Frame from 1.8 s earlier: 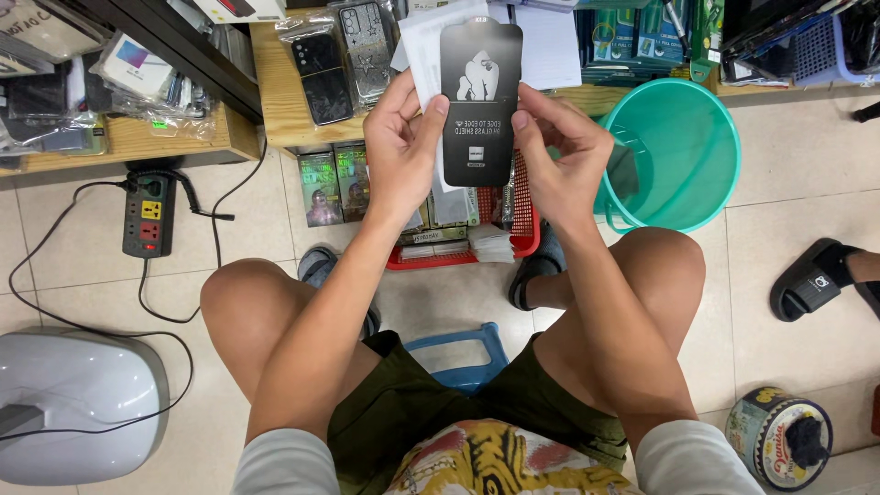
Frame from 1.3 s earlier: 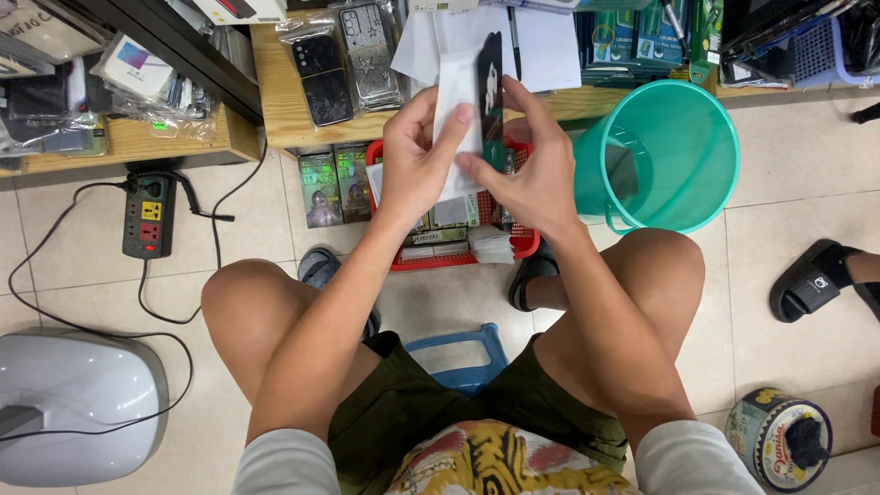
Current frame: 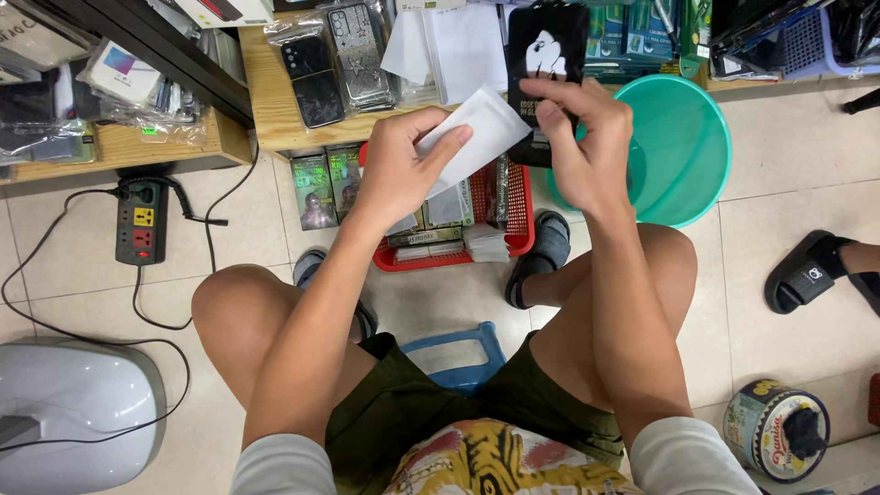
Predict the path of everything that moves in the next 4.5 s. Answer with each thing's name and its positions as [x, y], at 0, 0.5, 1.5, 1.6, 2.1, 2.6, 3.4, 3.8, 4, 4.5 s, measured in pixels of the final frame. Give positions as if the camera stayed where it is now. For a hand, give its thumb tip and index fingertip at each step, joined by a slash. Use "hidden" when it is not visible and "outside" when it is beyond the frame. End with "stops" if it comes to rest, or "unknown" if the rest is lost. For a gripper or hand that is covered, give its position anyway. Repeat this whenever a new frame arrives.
black screen protector with gorilla print: [546, 83] [543, 94] [521, 103] [542, 87] [566, 70] [546, 86] [483, 132] hidden hidden hidden
white paper sleeve: [465, 148] [469, 152] [460, 178] [460, 178] [465, 181] [473, 192] [468, 193] [464, 185] [484, 142] [442, 132]
left hand: [468, 129]/[465, 142] [474, 136]/[448, 161] [477, 140]/[474, 151] [479, 138]/[477, 150] [488, 145]/[463, 170] [500, 160]/[461, 184] [485, 146]/[479, 165] [477, 139]/[473, 150] [487, 157]/[480, 144] [450, 112]/[446, 95]
right hand: [546, 104]/[523, 84] [528, 112]/[526, 118] [513, 118]/[507, 119] [540, 93]/[521, 91] [569, 83]/[654, 12] [543, 99]/[564, 67] [513, 117]/[503, 108] [484, 154]/[487, 128] [519, 111]/[530, 93] [477, 136]/[501, 75]

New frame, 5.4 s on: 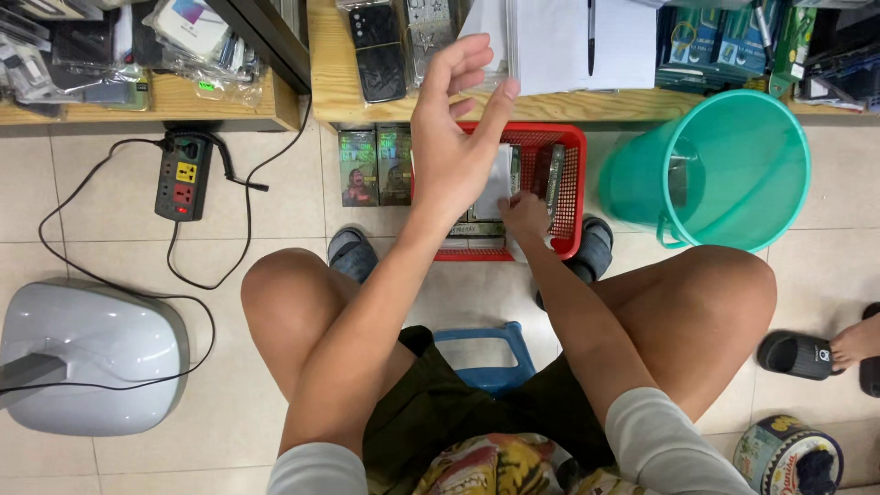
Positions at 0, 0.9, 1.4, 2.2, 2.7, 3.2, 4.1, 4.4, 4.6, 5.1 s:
black screen protector with gorilla print: hidden hidden hidden [556, 51] [604, 121] [674, 116] [609, 131] [598, 132] [594, 129] [591, 127]
white paper sleeve: hidden hidden [501, 87] [542, 130] [564, 137] [583, 147] [565, 72] [571, 69] [565, 66] [561, 64]
left hand: [511, 84]/[487, 44] [504, 86]/[488, 46] [533, 80]/[492, 46] [599, 129]/[552, 67] [557, 169]/[584, 80] [607, 197]/[600, 100] [558, 88]/[570, 63] [562, 96]/[574, 79] [559, 96]/[571, 78] [557, 94]/[567, 75]
right hand: [501, 199]/[508, 207] [465, 138]/[470, 146] [516, 153]/[542, 159] [534, 197]/[551, 189] [614, 119]/[612, 119] [667, 173]/[663, 62] [665, 111]/[595, 102] [650, 113]/[565, 98] [646, 111]/[567, 96] [641, 111]/[569, 93]

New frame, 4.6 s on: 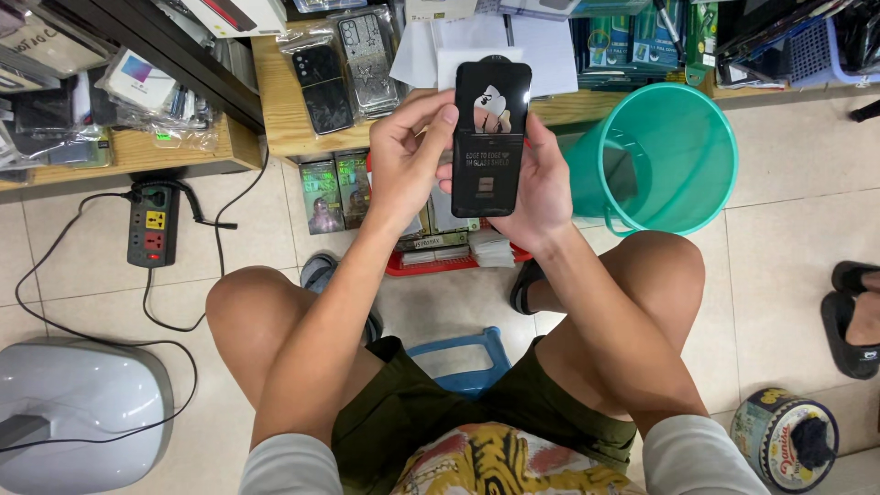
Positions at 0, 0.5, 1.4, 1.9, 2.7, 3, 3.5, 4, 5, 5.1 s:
black screen protector with gorilla print: [490, 136] [487, 135] [493, 139] [512, 121] [468, 115] [471, 115] [471, 115] [470, 116] [611, 81] [640, 76]
white paper sleeve: [452, 85] [448, 84] [452, 84] [444, 107] [421, 114] [424, 115] [423, 114] [422, 115] [463, 134] [469, 133]
left hand: [451, 111]/[461, 95] [450, 110]/[457, 93] [453, 115]/[463, 105] [438, 102]/[368, 49] [440, 102]/[443, 86] [443, 103]/[447, 98] [444, 105]/[448, 103] [445, 105]/[449, 103] [470, 124]/[466, 145] [475, 132]/[462, 154]
right hand: [530, 116]/[463, 111] [527, 116]/[464, 108] [533, 124]/[465, 120] [544, 126]/[501, 99] [498, 131]/[504, 90] [510, 127]/[511, 94] [511, 130]/[511, 104] [510, 133]/[511, 104] [619, 80]/[615, 57] [651, 78]/[661, 59]

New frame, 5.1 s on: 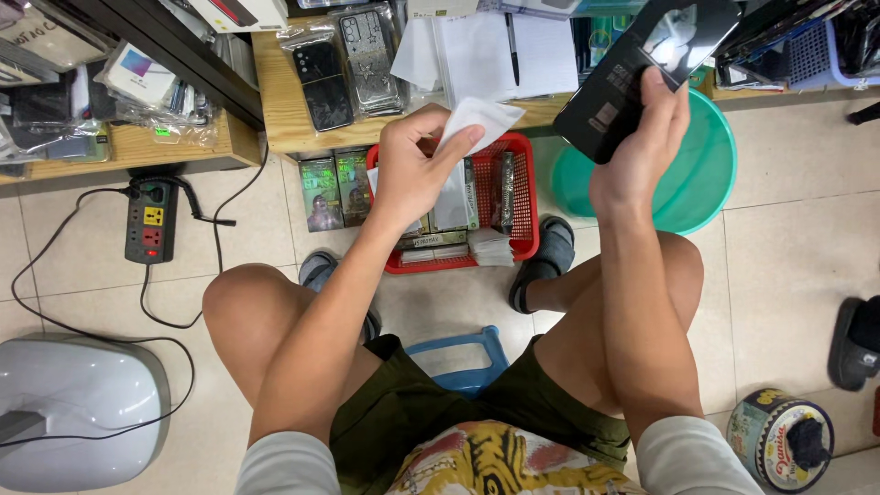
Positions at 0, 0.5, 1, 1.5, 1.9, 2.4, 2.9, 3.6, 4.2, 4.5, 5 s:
black screen protector with gorilla print: [643, 76] [622, 72] [528, 107] [520, 114] [530, 112] [534, 114] [554, 91] [610, 63] [584, 65] [561, 77] [560, 81]
white paper sleeve: [472, 131] [481, 140] [478, 139] [472, 141] [472, 163] [471, 174] [476, 160] [466, 178] [467, 187] [474, 192] [481, 191]
left hand: [478, 129]/[465, 151] [490, 141]/[474, 156] [484, 138]/[466, 150] [484, 137]/[469, 146] [498, 169]/[467, 161] [496, 196]/[452, 170] [499, 189]/[487, 147] [490, 147]/[479, 166] [494, 158]/[500, 159] [503, 168]/[468, 184] [510, 169]/[492, 184]
right hand: [655, 77]/[665, 59] [616, 78]/[625, 63] [531, 129]/[515, 122] [506, 142]/[516, 143] [516, 141]/[516, 138] [523, 138]/[521, 139] [541, 112]/[537, 119] [607, 74]/[724, 18] [583, 85]/[666, 18] [559, 97]/[609, 51] [551, 101]/[596, 74]

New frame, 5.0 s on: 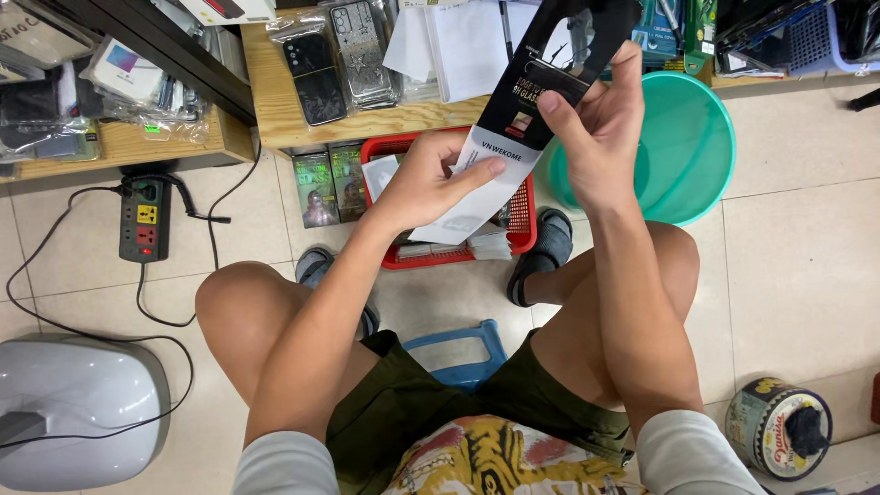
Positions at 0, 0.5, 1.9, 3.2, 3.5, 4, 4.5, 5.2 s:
black screen protector with gorilla print: [553, 71] [510, 126] hidden hidden hidden hidden hidden hidden
white paper sleeve: [474, 186] [482, 194] [443, 142] hidden hidden hidden hidden hidden
white paper sleeve: hidden hidden hidden hidden hidden [370, 85] [434, 123] [469, 118]
left hand: [503, 163]/[485, 179] [502, 165]/[448, 177] [451, 112]/[447, 93] [387, 97]/[380, 76] [376, 100]/[371, 82] [364, 85]/[302, 59] [459, 111]/[445, 81] [482, 155]/[441, 84]
right hand: [544, 92]/[590, 64] [563, 84]/[552, 47] [477, 128]/[500, 72] [426, 202]/[429, 203] [413, 206]/[418, 209] [400, 118]/[425, 132] [448, 197]/[466, 178] [528, 110]/[520, 105]

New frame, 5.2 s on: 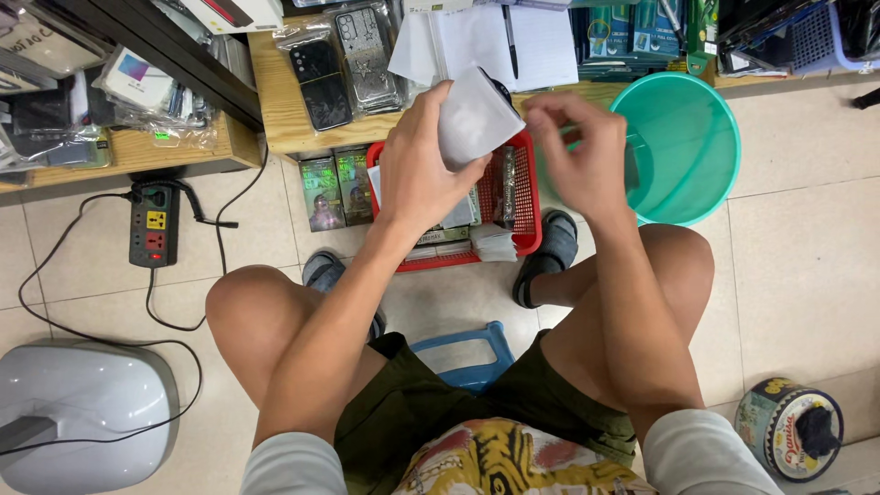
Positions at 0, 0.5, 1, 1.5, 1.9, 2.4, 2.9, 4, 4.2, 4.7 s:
black screen protector with gorilla print: [500, 92] [526, 108] [566, 117] [555, 111] [495, 144] [483, 134] [490, 140] [488, 135] [487, 136] [476, 139]
white paper sleeve: [474, 121] [478, 133] [492, 161] [454, 116] [460, 88] [446, 75] [455, 86] [454, 79] stops
left hand: [487, 157]/[447, 88] [473, 164]/[460, 99] [507, 210]/[498, 131] [462, 117]/[447, 76] [462, 113]/[470, 92] [447, 104]/[451, 83] [458, 110]/[465, 96] [449, 104]/[463, 88] [449, 105]/[463, 94] [438, 100]/[432, 149]
right hand: [533, 111]/[524, 107] [571, 92]/[565, 104] [589, 155]/[562, 66] [623, 93]/[533, 56] [534, 129]/[482, 125] [522, 118]/[452, 120] [516, 112]/[453, 138] [524, 119]/[452, 131] [525, 119]/[452, 135] [513, 123]/[449, 138]

